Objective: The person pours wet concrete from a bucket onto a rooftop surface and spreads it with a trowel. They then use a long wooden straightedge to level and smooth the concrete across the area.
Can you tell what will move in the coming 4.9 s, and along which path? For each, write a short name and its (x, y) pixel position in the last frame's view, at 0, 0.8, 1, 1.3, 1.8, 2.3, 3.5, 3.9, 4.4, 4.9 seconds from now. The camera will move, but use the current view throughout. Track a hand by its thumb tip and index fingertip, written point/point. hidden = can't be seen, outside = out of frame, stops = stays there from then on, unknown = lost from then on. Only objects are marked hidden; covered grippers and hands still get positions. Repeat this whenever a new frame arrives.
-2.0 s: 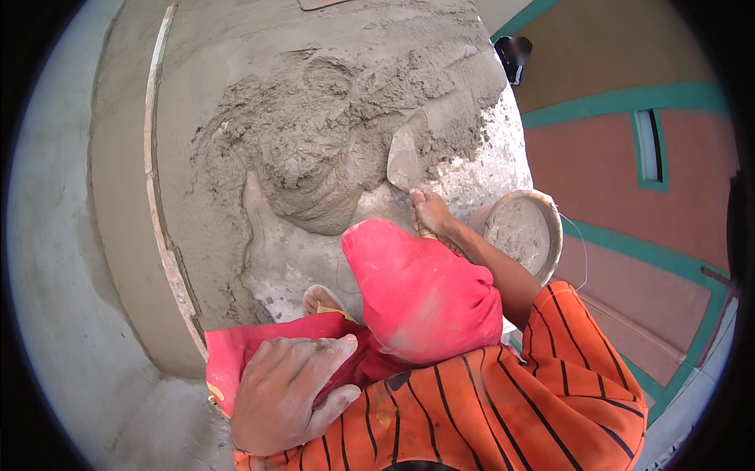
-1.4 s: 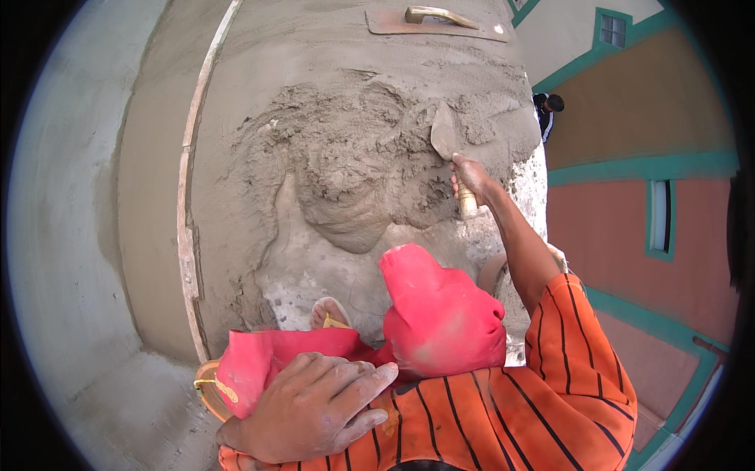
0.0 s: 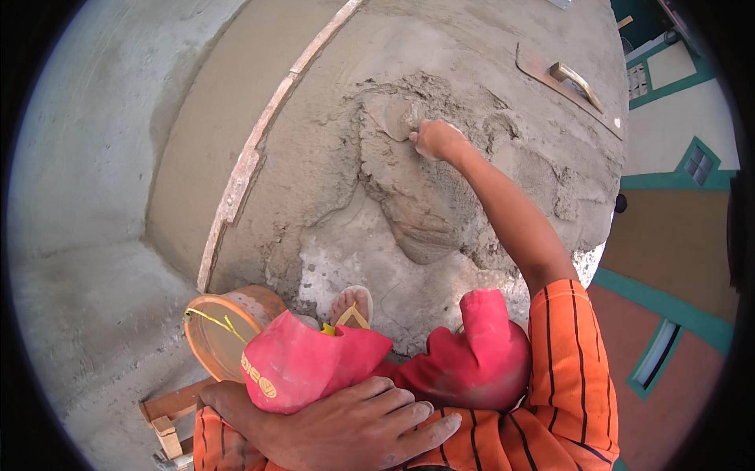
pointed trowel with pale wooden handle: (405, 121) (374, 121) (335, 147) (415, 109) (488, 160) (478, 163) (505, 156) (559, 155) (545, 188) (577, 151)
left hand: (421, 438)/(459, 416) (382, 443)/(425, 426) (389, 445)/(436, 425) (393, 446)/(439, 424) (407, 446)/(456, 424) (421, 441)/(462, 406) (418, 437)/(471, 397) (439, 420)/(467, 373) (444, 402)/(461, 353) (458, 385)/(465, 338)
right hand: (411, 137)/(426, 135) (377, 130)/(385, 144) (356, 151)/(367, 155) (420, 124)/(433, 126) (483, 176)/(495, 178) (503, 173)/(510, 176) (510, 175)/(510, 183) (558, 169)/(561, 177) (556, 210)/(560, 210) (579, 160)/(576, 171)

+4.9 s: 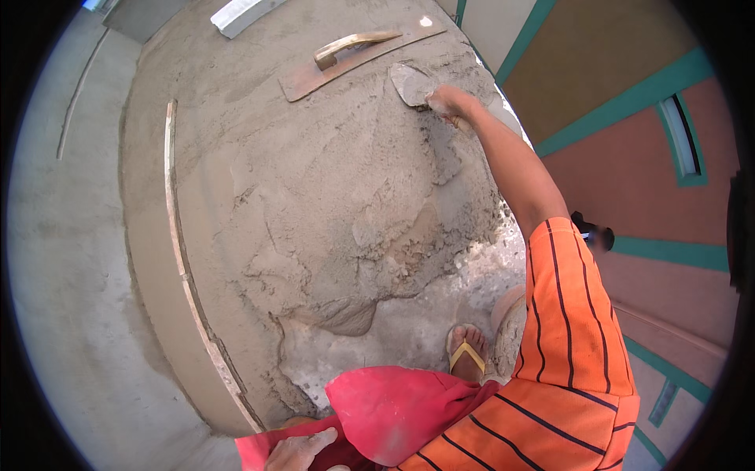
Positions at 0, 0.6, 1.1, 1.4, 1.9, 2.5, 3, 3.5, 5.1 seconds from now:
pointed trowel with pale wooden handle: (418, 92) (468, 78) (434, 227) (472, 142) (455, 145) (408, 274) (346, 301) (317, 293) (325, 340)
left hand: (345, 470)/(330, 437) (353, 455)/(334, 420) (357, 465)/(340, 429) outside/(337, 438) outside/(351, 465) outside outside outside outside
right hand: (426, 98)/(438, 107) (474, 92)/(475, 102) (461, 223)/(467, 217) (489, 162)/(495, 158) (462, 189)/(476, 176) (422, 296)/(423, 302) (369, 307)/(383, 295) (328, 299)/(339, 291) (346, 342)/(357, 349)

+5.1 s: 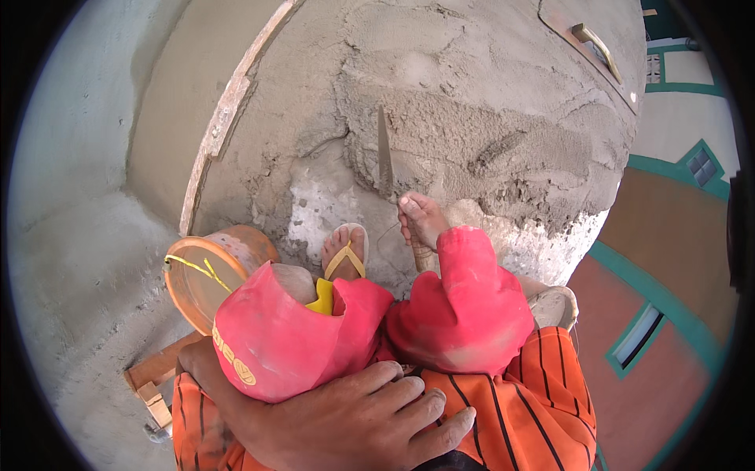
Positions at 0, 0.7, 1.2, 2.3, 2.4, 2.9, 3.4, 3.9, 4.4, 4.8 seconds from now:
pointed trowel with pale wooden handle: (388, 177) (355, 166) (498, 177) (533, 200) (483, 191) (520, 209) (486, 160) (551, 203) (558, 193) (550, 156)
left hand: (424, 430)/(460, 413) (435, 415)/(463, 399) (407, 422)/(455, 399) (388, 428)/(450, 394) (388, 425)/(452, 391) (396, 412)/(448, 370) (386, 419)/(447, 384) (376, 426)/(438, 395) (380, 428)/(451, 398) (385, 426)/(448, 389)
right hand: (410, 196)/(409, 211) (367, 168)/(370, 183) (491, 192)/(482, 202) (520, 209)/(511, 218) (490, 207)/(485, 219) (503, 226)/(510, 232) (489, 193)/(496, 197) (551, 209)/(543, 216) (555, 202)/(546, 206) (541, 167)/(541, 173)

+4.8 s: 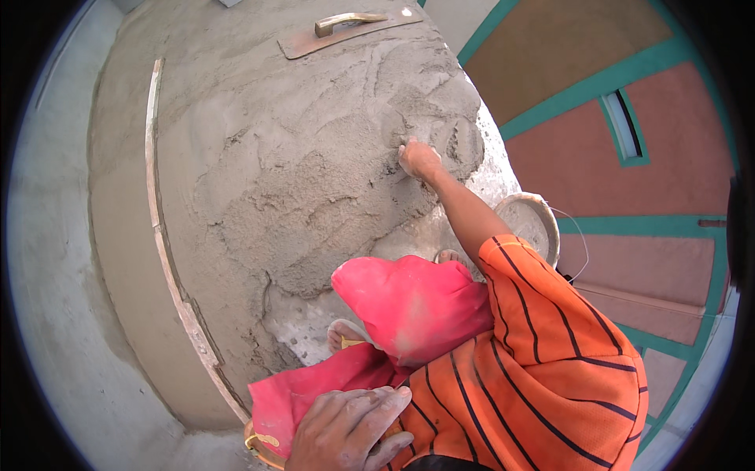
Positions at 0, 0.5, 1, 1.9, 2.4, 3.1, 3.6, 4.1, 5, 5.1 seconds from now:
pointed trowel with pale wooden handle: (399, 133) (453, 134) (472, 143) (345, 133) (476, 138) (423, 179) (444, 194) (383, 219) (333, 232) (337, 281)
left hand: (405, 438)/(403, 392) (406, 442)/(406, 398) (413, 430)/(402, 384) (423, 411)/(402, 365) (411, 426)/(406, 378) (424, 434)/(409, 388) (422, 433)/(416, 388) (430, 425)/(421, 379) (429, 416)/(431, 388) (429, 415)/(430, 385)
right hand: (402, 148)/(409, 149) (450, 142)/(453, 151) (470, 146)/(462, 151) (362, 138)/(371, 144) (474, 145)/(470, 149) (432, 185)/(435, 199) (448, 208)/(447, 218) (414, 223)/(424, 221) (366, 235)/(374, 220) (362, 265)/(366, 249)

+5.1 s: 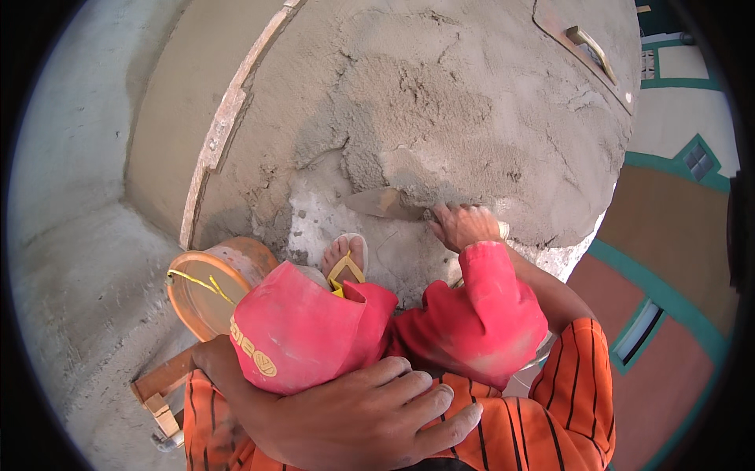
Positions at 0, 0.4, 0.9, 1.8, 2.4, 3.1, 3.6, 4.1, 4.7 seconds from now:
pointed trowel with pale wooden handle: (399, 207) (403, 84) (420, 122) (362, 50) (525, 67) (512, 70) (484, 91) (586, 112) (583, 98)
left hand: (441, 428)/(474, 406) (424, 430)/(465, 418) (418, 440)/(462, 419) (398, 451)/(460, 415) (382, 456)/(445, 416) (427, 432)/(480, 393) (471, 399)/(522, 354) (479, 386)/(523, 333) (495, 355)/(525, 306)
right hand: (434, 219)/(447, 209) (421, 97)/(433, 95) (450, 135)/(457, 140) (372, 70)/(377, 69) (522, 69)/(519, 79) (517, 88)/(515, 92) (499, 112)/(503, 121) (587, 133)/(583, 136) (585, 119)/(582, 124)

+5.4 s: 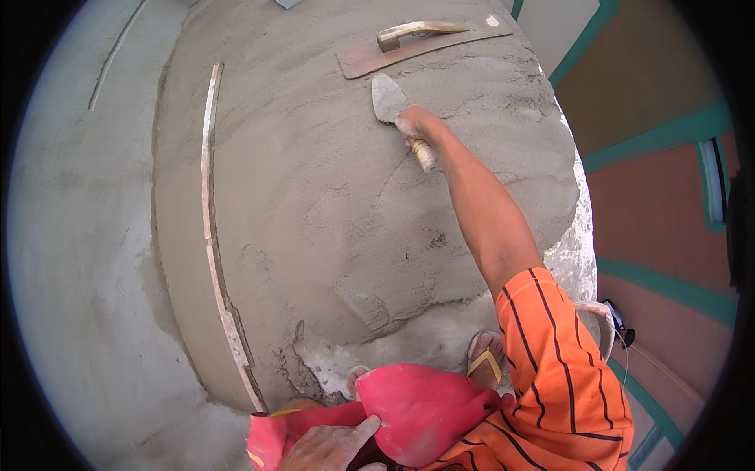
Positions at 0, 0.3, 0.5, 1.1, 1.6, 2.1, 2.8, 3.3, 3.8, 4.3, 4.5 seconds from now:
pointed trowel with pale wooden handle: (393, 110) (304, 159) (304, 166) (428, 103) (363, 250) (377, 316) (414, 348) (431, 352) stops
long wooden straightedge: (211, 245) (211, 245) (211, 245) (211, 245) (211, 245) (211, 245) (211, 245) (211, 245) (222, 307) (214, 256) (213, 247)
left hand: (383, 470)/(375, 420) outside/(380, 465) outside outside outside outside (203, 356)/(203, 348) (235, 304)/(215, 302) (242, 299)/(219, 296) (225, 254)/(212, 252) (222, 243)/(212, 242)
right hand: (404, 121)/(405, 129) (318, 171)/(322, 174) (327, 171)/(330, 169) (492, 112)/(484, 123) (406, 264)/(413, 275) (410, 324)/(419, 315) (450, 339)/(453, 326) (464, 341)/(463, 329) (475, 359)/(475, 348) (490, 365)/(493, 354) (487, 370)/(491, 360)

